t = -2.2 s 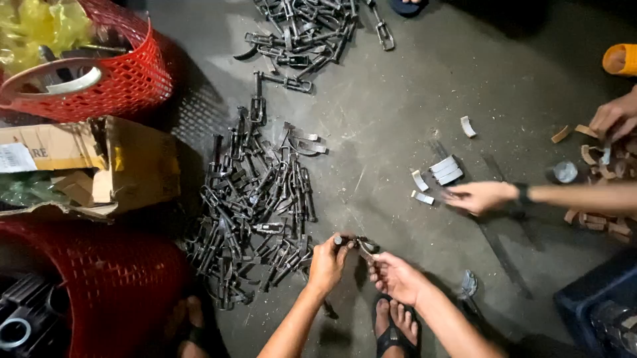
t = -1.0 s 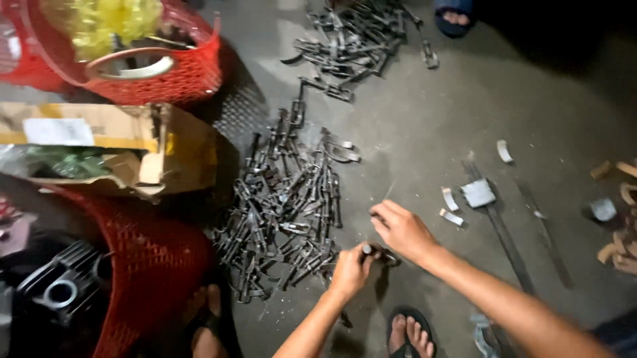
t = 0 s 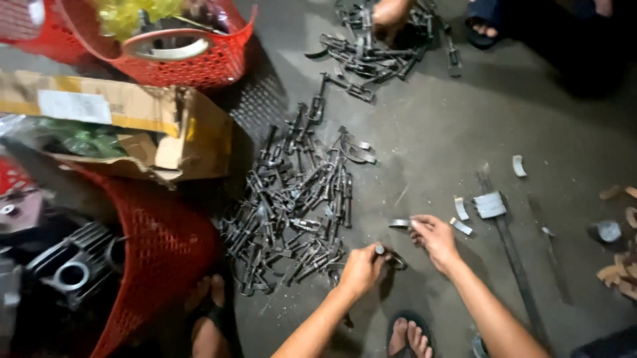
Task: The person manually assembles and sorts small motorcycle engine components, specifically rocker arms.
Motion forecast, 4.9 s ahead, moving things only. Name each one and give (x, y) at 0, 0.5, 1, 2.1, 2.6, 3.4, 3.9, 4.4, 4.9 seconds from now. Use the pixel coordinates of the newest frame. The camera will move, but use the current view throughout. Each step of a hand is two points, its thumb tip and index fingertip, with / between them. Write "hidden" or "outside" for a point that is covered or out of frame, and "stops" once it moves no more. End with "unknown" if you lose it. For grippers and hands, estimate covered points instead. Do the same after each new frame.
steel screw clamp with long bolt: (386, 255) (388, 257) (391, 256) (390, 260) (395, 262) (434, 288) (434, 327) (422, 319) (426, 319)
curved dark steel strip: (400, 223) (417, 258) (404, 268) (391, 258) (386, 249) (431, 266) (442, 306) (428, 293) (431, 295)
left hand: (384, 257)/(389, 250) (388, 257)/(390, 252) (392, 258)/(392, 251) (398, 276)/(376, 228) (391, 264)/(373, 238) (434, 292)/(425, 247) (423, 339)/(427, 287) (412, 324)/(416, 279) (417, 327)/(420, 283)
right hand: (415, 224)/(411, 220) (423, 272)/(429, 263) (410, 279)/(416, 268) (399, 271)/(399, 257) (404, 275)/(408, 264) (440, 285)/(442, 275) (436, 309)/(435, 305) (423, 297)/(423, 300) (424, 298)/(426, 302)

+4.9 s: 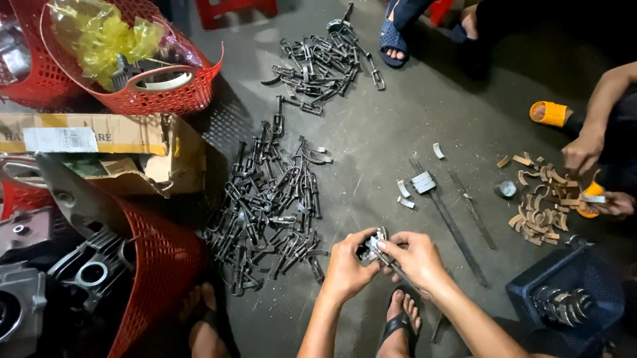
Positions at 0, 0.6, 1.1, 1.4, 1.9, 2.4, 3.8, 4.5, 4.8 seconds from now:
steel screw clamp with long bolt: (384, 258) (382, 257) (371, 250) (361, 247) (357, 245) (354, 245) (352, 244) (350, 243) (360, 252)
curved dark steel strip: (384, 239) (381, 241) (366, 237) (352, 233) (345, 229) (342, 228) (341, 228) (344, 232) (354, 241)
left hand: (378, 262)/(374, 230) (374, 260)/(372, 229) (362, 253)/(359, 226) (349, 250)/(344, 222) (343, 245)/(337, 218) (341, 247)/(334, 216) (340, 247)/(334, 217) (342, 249)/(338, 219) (348, 258)/(350, 225)
right hand: (380, 244)/(383, 249) (378, 248)/(381, 251) (382, 273)/(384, 244) (377, 261)/(387, 252) (371, 261)/(381, 242) (372, 256)/(378, 252) (371, 255)/(378, 256) (365, 267)/(375, 252) (369, 273)/(381, 270)

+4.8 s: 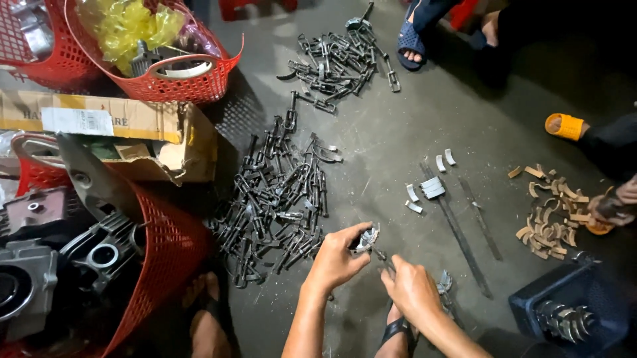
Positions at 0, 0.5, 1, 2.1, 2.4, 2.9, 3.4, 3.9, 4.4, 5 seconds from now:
steel screw clamp with long bolt: (376, 251) (374, 254) (376, 250) (365, 258) (334, 242) (318, 231) (360, 253) (366, 270) (367, 267) (370, 260)
curved dark steel strip: (372, 239) (369, 240) (370, 237) (358, 254) (316, 235) (297, 226) (340, 240) (355, 260) (356, 258) (356, 249)
dark steel loop clamp with bolt: (323, 274) (323, 274) (323, 274) (323, 274) (323, 274) (321, 271) (374, 275) (394, 285) (392, 278) (408, 264)
left hand: (365, 256)/(369, 223) (363, 255)/(372, 223) (363, 264)/(369, 212) (360, 248)/(360, 212) (315, 235)/(317, 209) (310, 234)/(300, 202) (350, 261)/(355, 231) (359, 279)/(375, 266) (365, 278)/(380, 267) (364, 269)/(373, 249)
right hand: (382, 272)/(395, 270) (374, 281)/(388, 290) (386, 265)/(394, 277) (379, 276)/(386, 285) (375, 257)/(378, 255) (329, 272)/(331, 263) (376, 264)/(396, 249) (380, 276)/(394, 258) (383, 268)/(396, 258) (396, 258)/(406, 255)

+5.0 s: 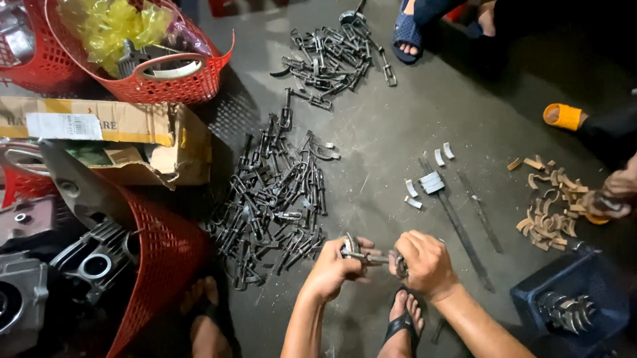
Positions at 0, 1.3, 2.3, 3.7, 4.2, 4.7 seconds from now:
steel screw clamp with long bolt: (366, 257) (362, 255) (407, 252) hidden hidden hidden
curved dark steel strip: (351, 247) (346, 246) (396, 245) hidden hidden hidden
dark steel loop clamp with bolt: (400, 264) (404, 265) hidden (388, 192) (358, 221) (367, 229)
left hand: (360, 266)/(369, 246) (360, 261)/(360, 228) (326, 233)/(336, 234) (392, 277)/(387, 261) (367, 270)/(354, 263) (285, 218)/(289, 220)
right hand: (392, 254)/(402, 251) (389, 250)/(401, 247) (418, 260)/(424, 249) (389, 259)/(411, 244) (353, 270)/(359, 227) (371, 254)/(369, 238)

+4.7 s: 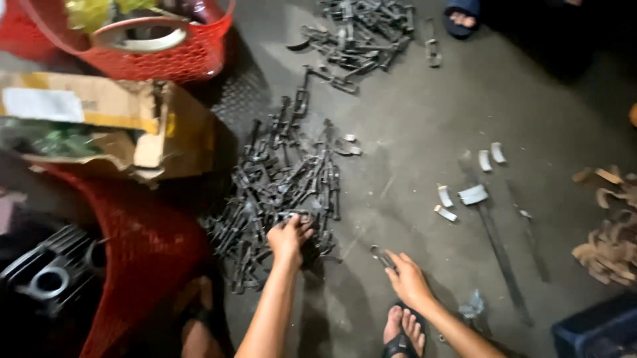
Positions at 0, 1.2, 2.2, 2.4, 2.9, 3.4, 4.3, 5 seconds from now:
steel screw clamp with shiny bolt head: (295, 223) (348, 239) (351, 213) (357, 216) (362, 218) stops
curved silver metal shoe: (475, 199) (482, 198) (381, 229) stops
curved lining pad with pale coating: (446, 213) (446, 213) (446, 213) (446, 213) (446, 213) (446, 213) (421, 223) (378, 233)
left hand: (294, 217)/(299, 219) (350, 257)/(353, 237) (364, 222)/(361, 213) (366, 223)/(363, 215) (363, 224)/(363, 213) (362, 224)/(364, 215) stops
right hand: (389, 271)/(390, 251) (493, 202)/(498, 189) (390, 240)/(395, 232) (389, 239)/(393, 231) (381, 236)/(386, 225) (406, 233)/(415, 223) (430, 234)/(430, 230) (388, 234)/(382, 241)

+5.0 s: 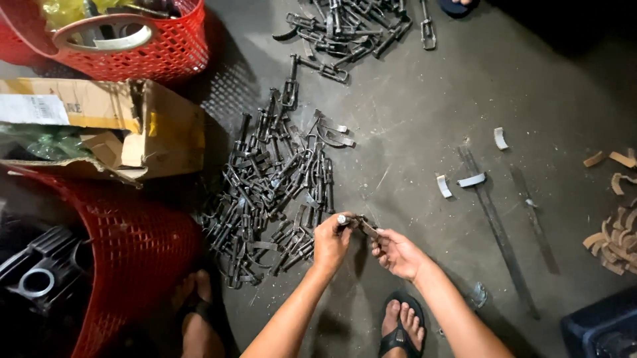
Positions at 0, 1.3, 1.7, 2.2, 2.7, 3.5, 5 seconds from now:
curved dark steel strip: (266, 246) (266, 246) (265, 247) (264, 249) (376, 237) (369, 228) (365, 220)
left hand: (350, 226)/(350, 217) (348, 231)/(346, 220) (350, 230)/(349, 217) (348, 236)/(348, 218) (352, 223)/(352, 215) (355, 223)/(354, 213) (365, 238)/(343, 194)
right hand: (380, 231)/(374, 239) (282, 241)/(283, 232) (279, 255)/(281, 249) (280, 259)/(281, 245) (379, 241)/(386, 230) (368, 234)/(374, 218) (367, 224)/(370, 215)

